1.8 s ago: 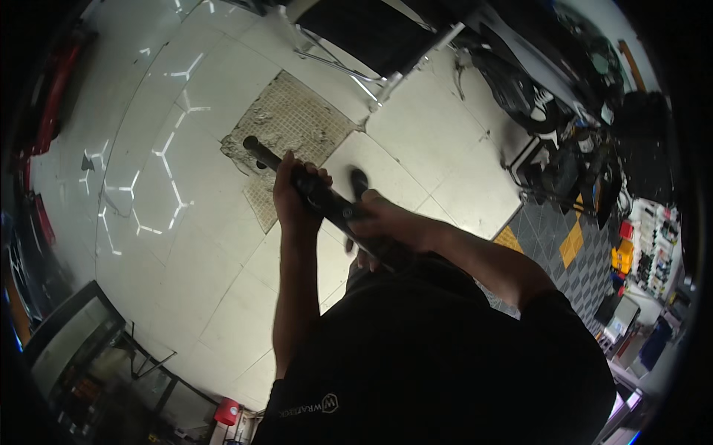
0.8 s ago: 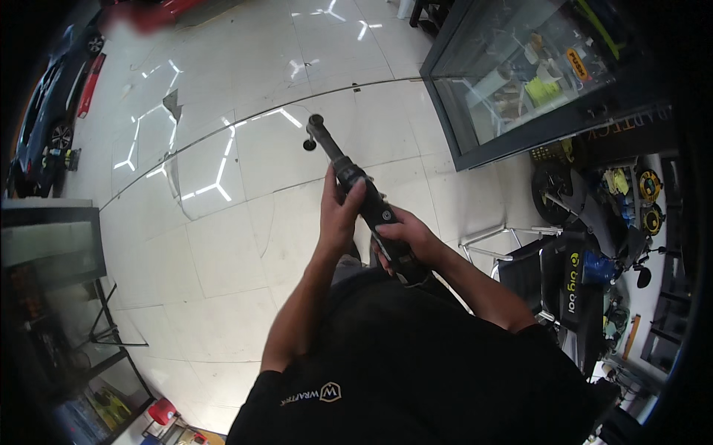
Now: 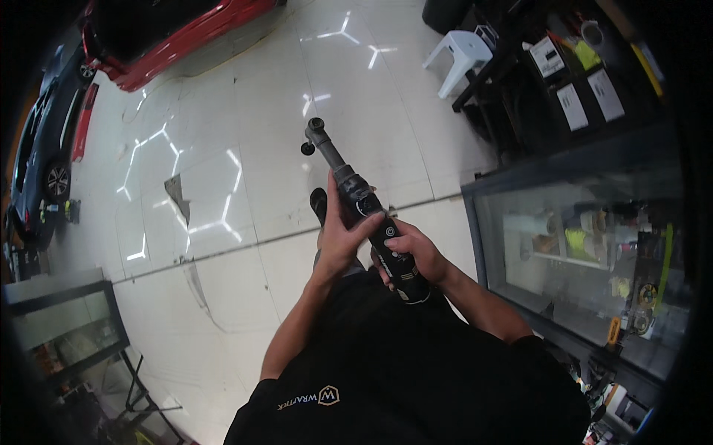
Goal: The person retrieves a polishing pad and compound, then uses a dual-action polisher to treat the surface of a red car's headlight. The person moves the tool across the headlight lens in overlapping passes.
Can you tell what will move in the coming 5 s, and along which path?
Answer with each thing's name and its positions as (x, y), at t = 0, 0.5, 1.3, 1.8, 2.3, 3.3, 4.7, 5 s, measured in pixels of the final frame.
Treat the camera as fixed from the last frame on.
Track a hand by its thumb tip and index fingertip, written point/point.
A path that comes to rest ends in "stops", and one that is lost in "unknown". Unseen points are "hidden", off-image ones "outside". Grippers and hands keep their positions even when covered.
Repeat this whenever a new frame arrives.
black cordless mini polisher: (365, 205) (342, 16) outside outside outside outside outside outside
left hand: (377, 213)/(344, 169) (339, 4)/(339, 8) outside outside outside outside outside outside
right hand: (391, 243)/(369, 230) (351, 28)/(343, 35) outside outside outside outside outside outside

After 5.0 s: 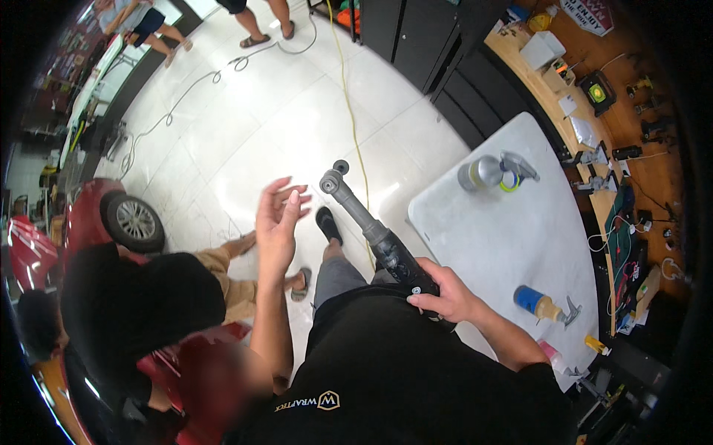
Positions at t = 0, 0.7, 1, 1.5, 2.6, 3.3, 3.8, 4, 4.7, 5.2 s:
black cordless mini polisher: (387, 245) (335, 88) (330, 177) (386, 281) (494, 402) (540, 417) (550, 420) (555, 417) (567, 411) (559, 412)
left hand: (294, 194)/(295, 183) (353, 65)/(349, 78) (342, 197)/(336, 187) (398, 301)/(378, 291) (491, 415)/(485, 398) (542, 418)/(541, 414) (554, 420)/(549, 415) (558, 415)/(555, 410) (569, 409)/(566, 404) (561, 411)/(557, 408)
right hand: (411, 302)/(404, 272) (375, 218)/(379, 215) (384, 280)/(384, 281) (380, 359)/(371, 356) (440, 431)/(437, 430) (565, 402)/(565, 399) (622, 364)/(626, 363) (605, 385)/(609, 384) (618, 361)/(622, 361) (598, 367)/(610, 362)

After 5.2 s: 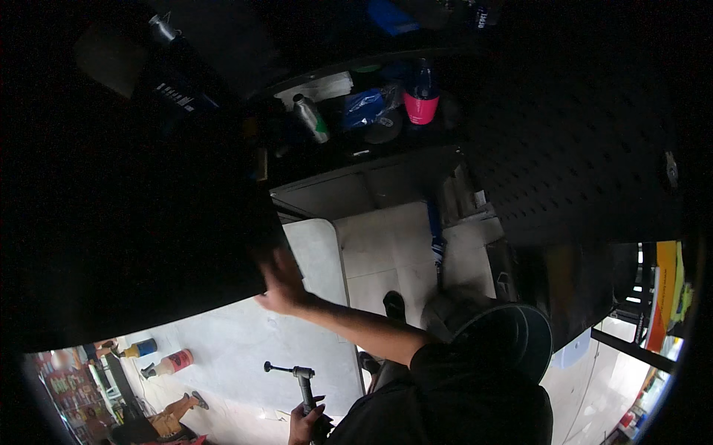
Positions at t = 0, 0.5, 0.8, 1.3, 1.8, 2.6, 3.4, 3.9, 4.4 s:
black cordless mini polisher: (311, 412) (311, 416) (310, 410) (304, 393) (316, 408) (334, 421) (329, 408) (321, 400) (319, 404)
black cabinet door with red logo: (145, 222) (128, 228) (132, 227) (151, 225) (151, 225) (137, 246) (97, 198) (156, 114) (201, 105)
left hand: (322, 407)/(322, 400) (321, 408)/(321, 402) (320, 405)/(320, 398) (314, 397)/(317, 389) (323, 404)/(327, 397) (343, 421)/(344, 414) (342, 422)/(342, 414) (334, 418)/(334, 410) (329, 413)/(329, 404)
right hand: (254, 290)/(254, 247) (221, 295)/(214, 254) (232, 300)/(233, 259) (331, 264)/(343, 235) (375, 233)/(388, 205) (264, 268)/(256, 277) (256, 236)/(246, 244) (339, 222)/(319, 226) (412, 193)/(401, 186)

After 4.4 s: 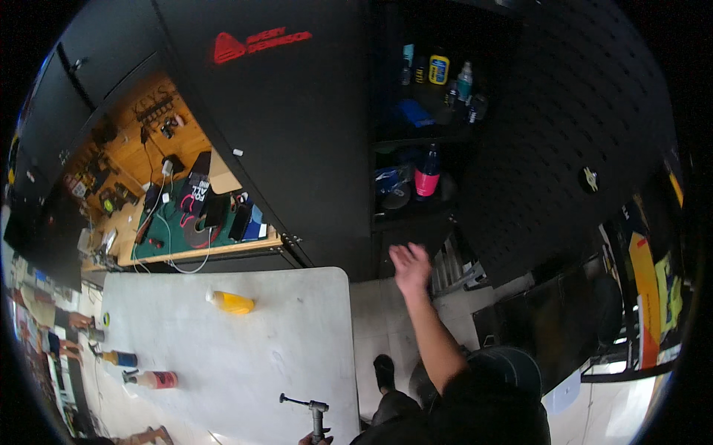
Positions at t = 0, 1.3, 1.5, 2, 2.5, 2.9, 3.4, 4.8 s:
black cordless mini polisher: (319, 429) outside outside outside (133, 444) (94, 399) (75, 375) (60, 395)
left hand: (329, 438)/(329, 431) outside outside outside (127, 443)/(129, 442) (90, 395)/(92, 395) (73, 377)/(75, 376) (65, 407)/(65, 404)
right hand: (419, 248)/(409, 243) (295, 405)/(289, 393) outside outside outside/(143, 440) (98, 406)/(103, 398) (76, 373)/(79, 367) (55, 382)/(56, 384)

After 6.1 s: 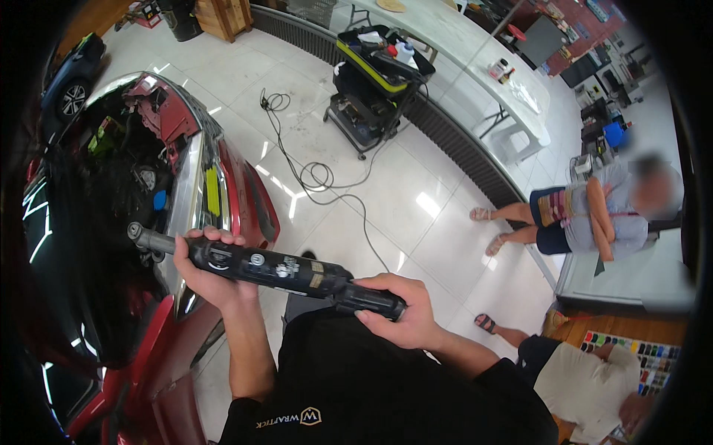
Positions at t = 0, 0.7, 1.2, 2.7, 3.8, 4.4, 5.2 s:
black cordless mini polisher: (254, 264) (253, 43) (268, 6) outside outside outside outside
black polisher battery pack: (373, 301) (320, 50) outside outside outside outside outside
left hand: (180, 238)/(199, 236) (211, 43)/(224, 41) (238, 11)/(246, 14) outside outside outside outside
right hand: (362, 314)/(359, 286) (306, 55)/(312, 43) outside outside outside outside outside

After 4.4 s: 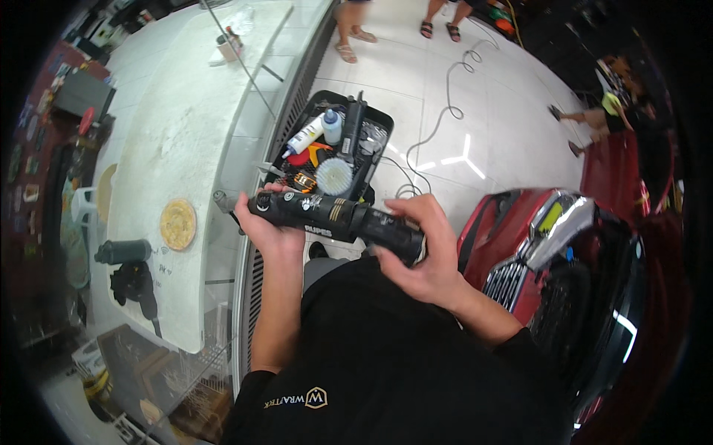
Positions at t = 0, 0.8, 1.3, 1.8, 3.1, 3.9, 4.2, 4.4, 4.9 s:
black cordless mini polisher: (301, 209) (373, 243) (428, 259) (430, 250) (428, 282) (437, 286) (473, 290) (498, 299) (517, 256)
black polisher battery pack: (390, 234) (431, 305) (472, 316) (464, 300) hidden hidden hidden hidden hidden
left hand: (242, 194)/(264, 190) (317, 181)/(337, 192) (382, 185)/(397, 196) (409, 192)/(419, 205) (426, 313)/(455, 248) (431, 322)/(465, 256) (466, 320)/(492, 265) (441, 284)/(441, 280) (436, 222)/(418, 231)
right hand: (385, 245)/(390, 203) (411, 300)/(437, 294) (453, 316)/(492, 284) (531, 331)/(531, 287) (421, 327)/(410, 295) (424, 330)/(414, 307) (467, 330)/(452, 307) (487, 339)/(478, 319) (508, 283)/(511, 274)

